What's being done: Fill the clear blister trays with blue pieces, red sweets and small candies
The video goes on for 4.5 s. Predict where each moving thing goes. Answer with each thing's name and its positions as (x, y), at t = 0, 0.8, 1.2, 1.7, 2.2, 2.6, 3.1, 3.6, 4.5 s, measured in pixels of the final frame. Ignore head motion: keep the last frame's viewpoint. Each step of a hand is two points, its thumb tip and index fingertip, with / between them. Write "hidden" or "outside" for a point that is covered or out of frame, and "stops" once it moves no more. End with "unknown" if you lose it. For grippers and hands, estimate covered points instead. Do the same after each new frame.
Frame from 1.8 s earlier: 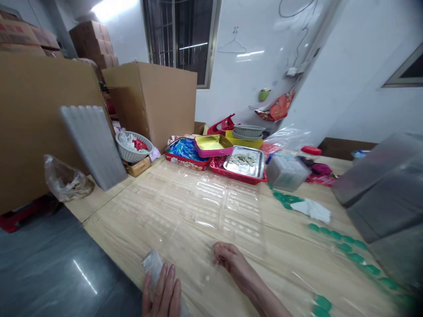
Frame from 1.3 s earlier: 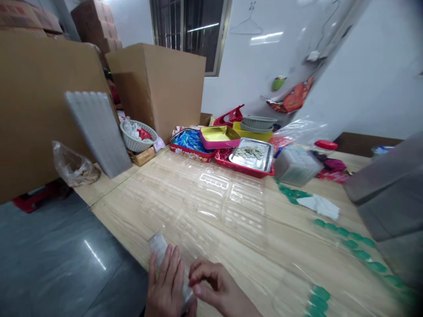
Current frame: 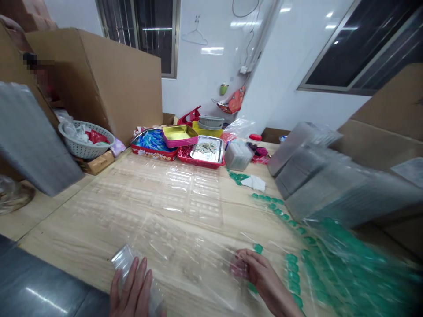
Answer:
stack of clear blister trays: (137, 280) (137, 277) (134, 289) (101, 299) (2, 302) outside outside outside outside
clear blister tray: (211, 262) (202, 256) (91, 236) stops
clear blister tray: hidden hidden hidden hidden hidden (28, 244) (47, 240) (41, 241) (31, 242)
left hand: (157, 296)/(155, 272) (164, 298)/(152, 268) (121, 285)/(113, 268) (111, 290)/(110, 262) (9, 300)/(16, 282) outside outside outside outside/(6, 282)
right hand: (238, 250)/(236, 254) (198, 265)/(191, 248) (142, 300)/(148, 302) (109, 313)/(118, 316) (30, 279)/(41, 284) (53, 230)/(60, 231) (70, 240)/(58, 238) (53, 256)/(48, 255) (4, 279)/(6, 278)

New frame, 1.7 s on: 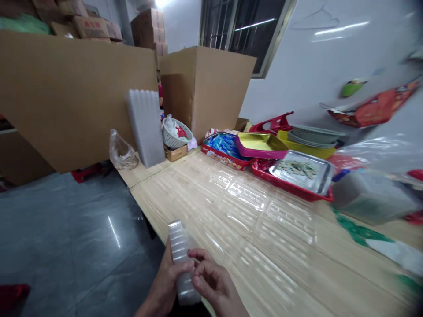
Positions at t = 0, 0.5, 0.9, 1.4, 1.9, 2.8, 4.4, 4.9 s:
stack of clear blister trays: (183, 262) (130, 221) (116, 214) (124, 206) (112, 212) (124, 207) hidden hidden
left hand: (191, 261)/(185, 237) (133, 222)/(133, 213) (106, 216)/(112, 206) (117, 207)/(121, 200) (101, 211)/(106, 205) (126, 210)/(127, 210) unknown
right hand: (195, 280)/(195, 287) (144, 217)/(147, 224) (151, 191)/(153, 194) (156, 203)/(150, 197) (147, 208)/(143, 206) (132, 208)/(132, 208) (171, 239)/(162, 230) (176, 226)/(174, 226)

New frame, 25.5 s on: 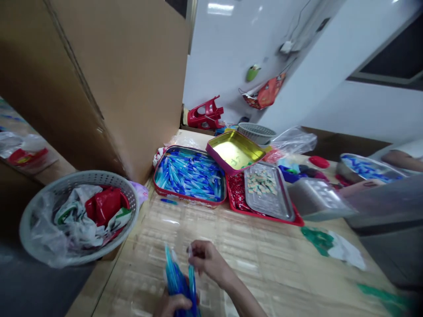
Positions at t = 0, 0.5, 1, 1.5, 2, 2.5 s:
bunch of blue pen-shaped pieces: (177, 284) (183, 278) (187, 288) (191, 300) (217, 290) (226, 279)
blue pen-shaped piece: (192, 282) (202, 209) stops
blue pen-shaped piece: hidden hidden hidden hidden (229, 266) (248, 221)
blue pen-shaped piece: hidden hidden hidden hidden (218, 279) (227, 249)
left hand: (186, 301)/(191, 292) (191, 295)/(194, 281) unknown
right hand: (191, 260)/(190, 255) (215, 207)/(218, 210) (183, 214)/(182, 204) (180, 246)/(180, 246) (233, 253)/(233, 259) (262, 221)/(264, 228)

